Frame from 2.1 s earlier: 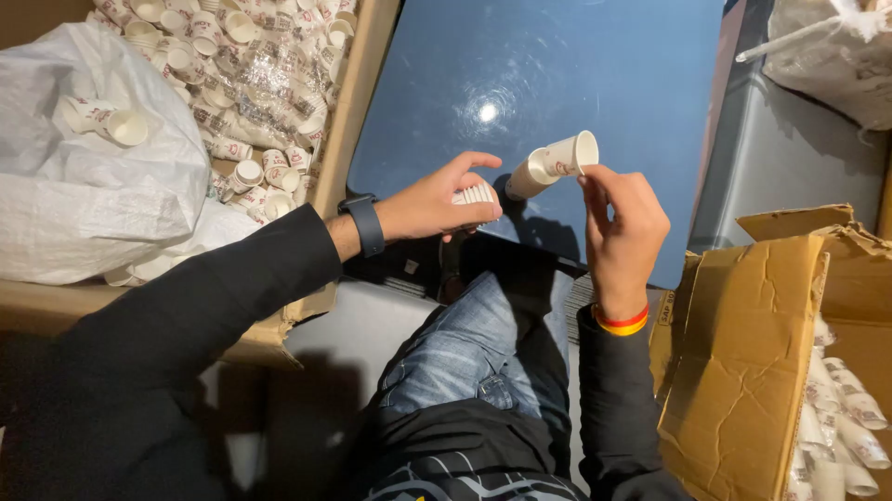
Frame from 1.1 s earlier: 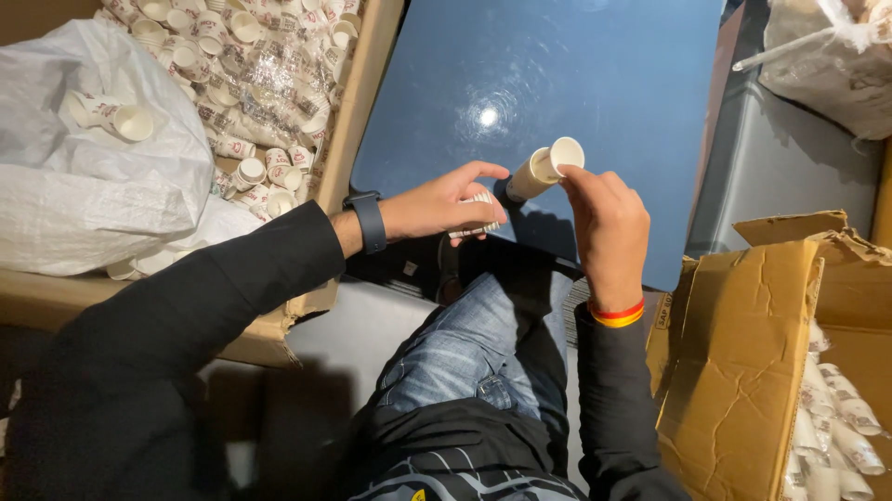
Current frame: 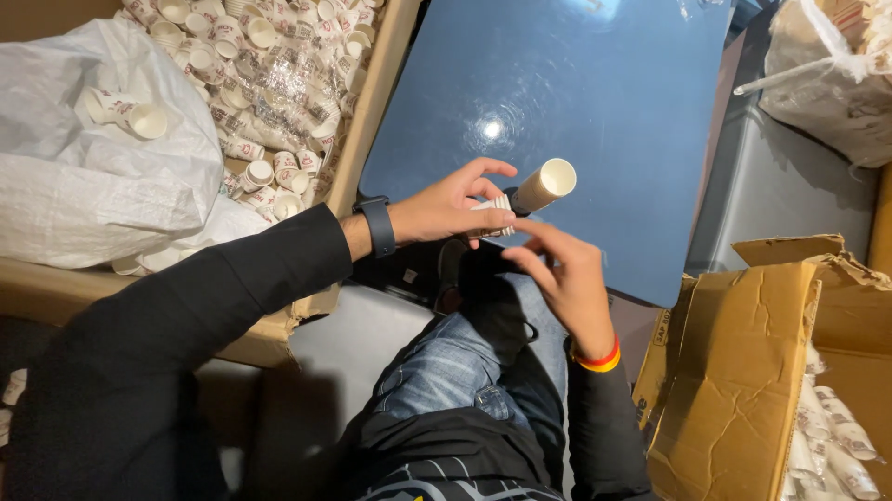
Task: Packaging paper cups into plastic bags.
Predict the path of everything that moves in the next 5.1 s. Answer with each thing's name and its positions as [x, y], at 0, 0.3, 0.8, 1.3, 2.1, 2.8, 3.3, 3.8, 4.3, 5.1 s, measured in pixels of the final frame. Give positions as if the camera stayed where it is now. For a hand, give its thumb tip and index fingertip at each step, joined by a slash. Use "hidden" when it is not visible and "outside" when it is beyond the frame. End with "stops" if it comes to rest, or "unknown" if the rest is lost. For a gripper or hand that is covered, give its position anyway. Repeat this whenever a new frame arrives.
handful of paper cups: hidden hidden hidden hidden hidden hidden hidden [280, 39] [398, 99] [470, 188]
right hand: [519, 240]/[525, 212] [571, 208]/[573, 196] [523, 235]/[529, 207] [581, 188]/[590, 174] [565, 199]/[570, 189] [574, 195]/[605, 168] [620, 221]/[638, 213] [620, 230]/[634, 225] [446, 226]/[486, 179] [601, 164]/[600, 152]

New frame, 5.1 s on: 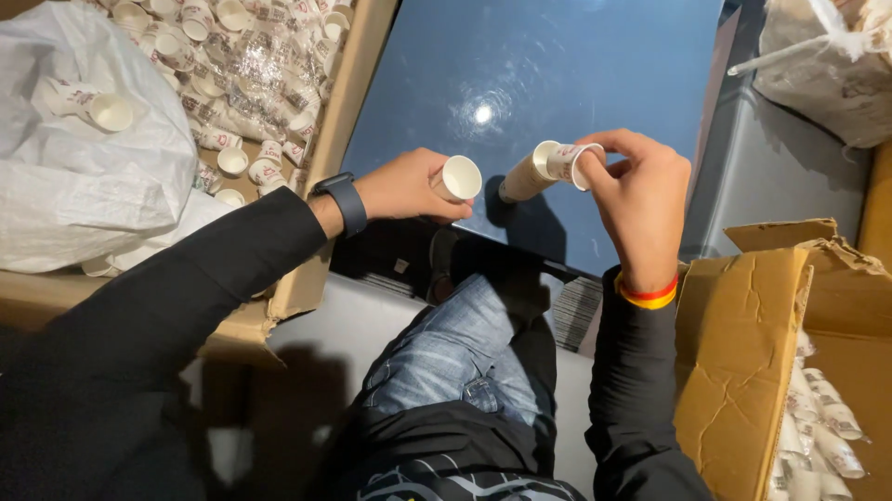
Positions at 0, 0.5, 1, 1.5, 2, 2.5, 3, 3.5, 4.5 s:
handful of paper cups: [457, 180] [455, 177] [441, 195] [457, 181] [441, 192] [449, 179] [444, 159] [451, 175] [476, 203]
white paper cup: [576, 164] [553, 156] hidden hidden hidden hidden hidden hidden hidden
white paper cup: hidden hidden [505, 164] [551, 148] hidden hidden hidden hidden hidden
white paper cup: hidden hidden hidden hidden [480, 211] [474, 207] [575, 160] [547, 148] hidden
left hand: [466, 215]/[465, 198] [464, 214]/[465, 192] [453, 219]/[467, 208] [468, 181]/[480, 169] [462, 214]/[487, 169] [465, 199]/[483, 172] [466, 179]/[477, 159] [465, 186]/[480, 164] [458, 184]/[496, 182]
right hand: [589, 153]/[589, 141] [550, 154]/[574, 105] [507, 197]/[512, 175] [517, 191]/[549, 159] [472, 216]/[482, 182] [454, 215]/[462, 203] [569, 185]/[576, 175] [510, 199]/[528, 175] [480, 223]/[498, 191]

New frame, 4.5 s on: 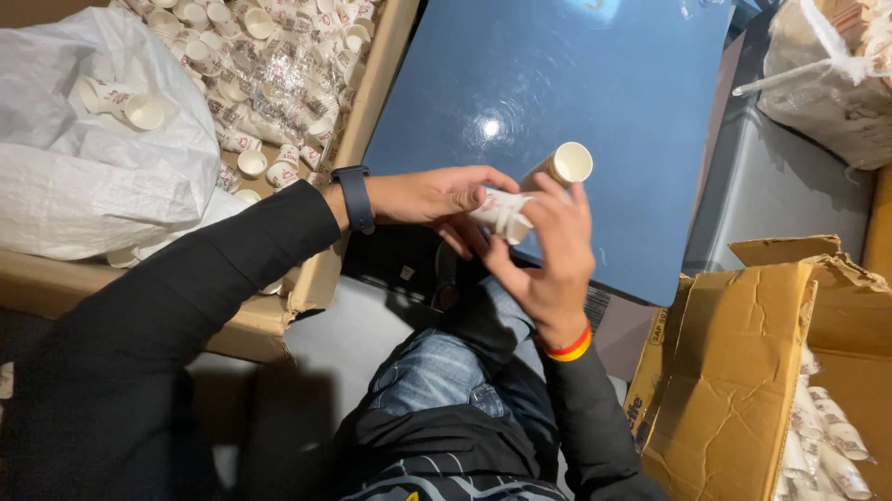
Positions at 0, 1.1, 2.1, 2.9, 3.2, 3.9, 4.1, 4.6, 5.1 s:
short stack of paper cups: hidden hidden hidden [487, 225] [531, 203] [468, 203] [470, 205] [464, 181] [466, 187]
white paper cup: hidden hidden hidden [488, 139] [490, 174] hidden hidden hidden hidden
left hand: [484, 192]/[517, 192] [276, 174]/[288, 145] [238, 77]/[260, 47] [476, 196]/[500, 156] [481, 168]/[509, 156] [484, 222]/[501, 194] [486, 230]/[499, 203] [483, 205]/[495, 170] [485, 206]/[498, 178]
right hand: [503, 231]/[523, 201] [597, 177]/[603, 174] [601, 197]/[604, 200] [467, 249]/[504, 188] [482, 229]/[552, 204] [477, 245]/[480, 224] [491, 244]/[494, 227] [610, 186]/[613, 171] [533, 215]/[581, 156]

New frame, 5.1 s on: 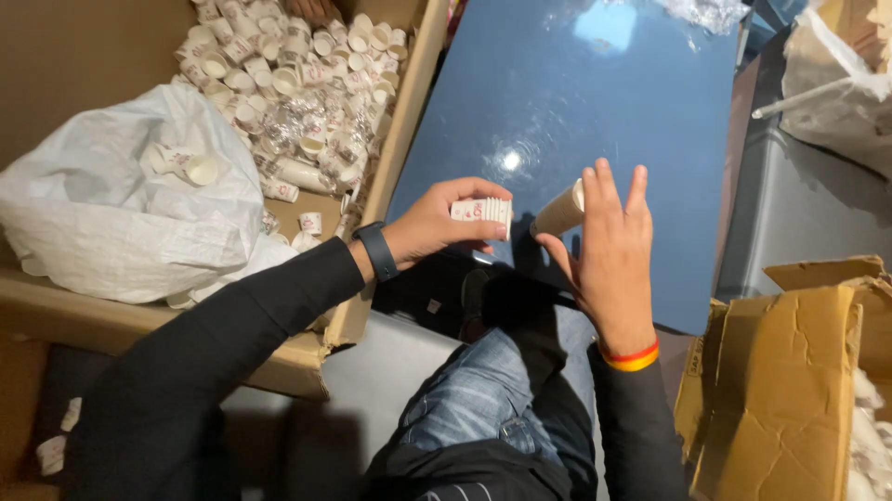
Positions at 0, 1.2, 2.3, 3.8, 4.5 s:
short stack of paper cups: [481, 213] [488, 235] [495, 224] [481, 225] [489, 238]
left hand: [499, 230]/[510, 203] [486, 252]/[506, 223] [499, 246]/[520, 217] [493, 214]/[511, 193] [499, 233]/[518, 199]
right hand: [546, 235]/[586, 177] [584, 210]/[582, 192] [638, 220]/[661, 208] [583, 216]/[587, 194] [628, 188]/[625, 179]

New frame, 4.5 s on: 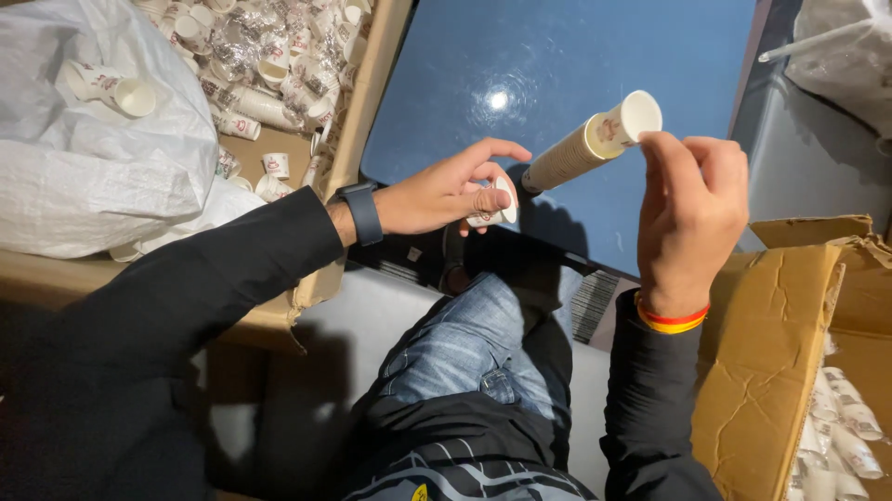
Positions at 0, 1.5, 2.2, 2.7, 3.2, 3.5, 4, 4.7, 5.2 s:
tall stack of paper cups: [573, 154] [577, 161] [596, 154] [571, 93] [573, 99] [574, 101] [575, 102] [574, 106] [572, 110]
left hand: [508, 196]/[529, 155] [270, 137]/[259, 103] [629, 91]/[634, 93] [567, 30]/[581, 29] [564, 35]/[581, 47] [568, 35]/[585, 48] [568, 39]/[584, 65] [573, 42]/[588, 72] [572, 58]/[584, 69]
right hand: [662, 152]/[661, 142] [537, 181]/[612, 135] [585, 170]/[582, 155] [588, 109]/[568, 94] [590, 126]/[567, 92] [589, 127]/[567, 94] [589, 119]/[568, 91] [589, 114]/[569, 89] [592, 106]/[571, 87]

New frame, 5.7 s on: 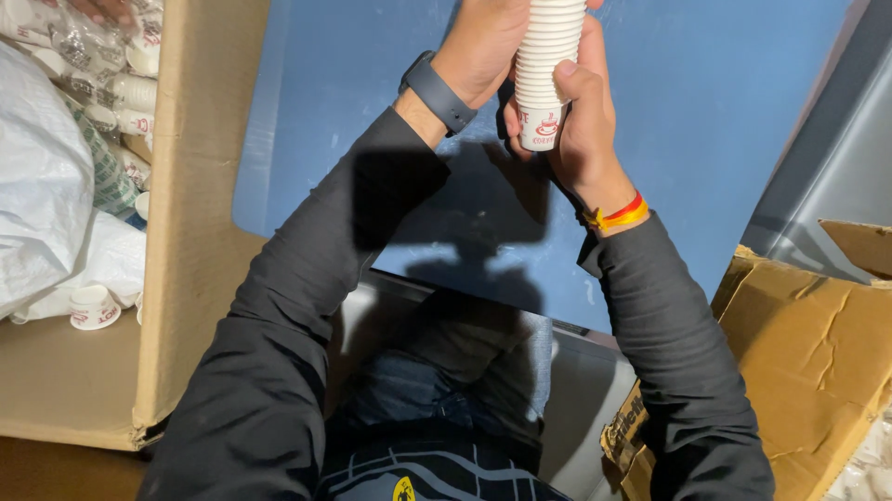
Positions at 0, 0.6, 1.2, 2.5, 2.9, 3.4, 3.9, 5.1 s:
tall stack of paper cups: [548, 63] [548, 71] [548, 74] [548, 79] [552, 80] [553, 83] [554, 87] [564, 83]
left hand: outside outside/[551, 22] outside/[555, 18] [541, 3]/[559, 18] [553, 3]/[566, 20] [561, 7]/[576, 21] [564, 12]/[574, 21] outside
right hand: [569, 61]/[548, 28] [569, 60]/[549, 15] [571, 56]/[544, 31] [586, 47]/[539, 43] [596, 48]/[544, 42] [604, 47]/[529, 67] [614, 44]/[524, 87] [584, 95]/[575, 41]

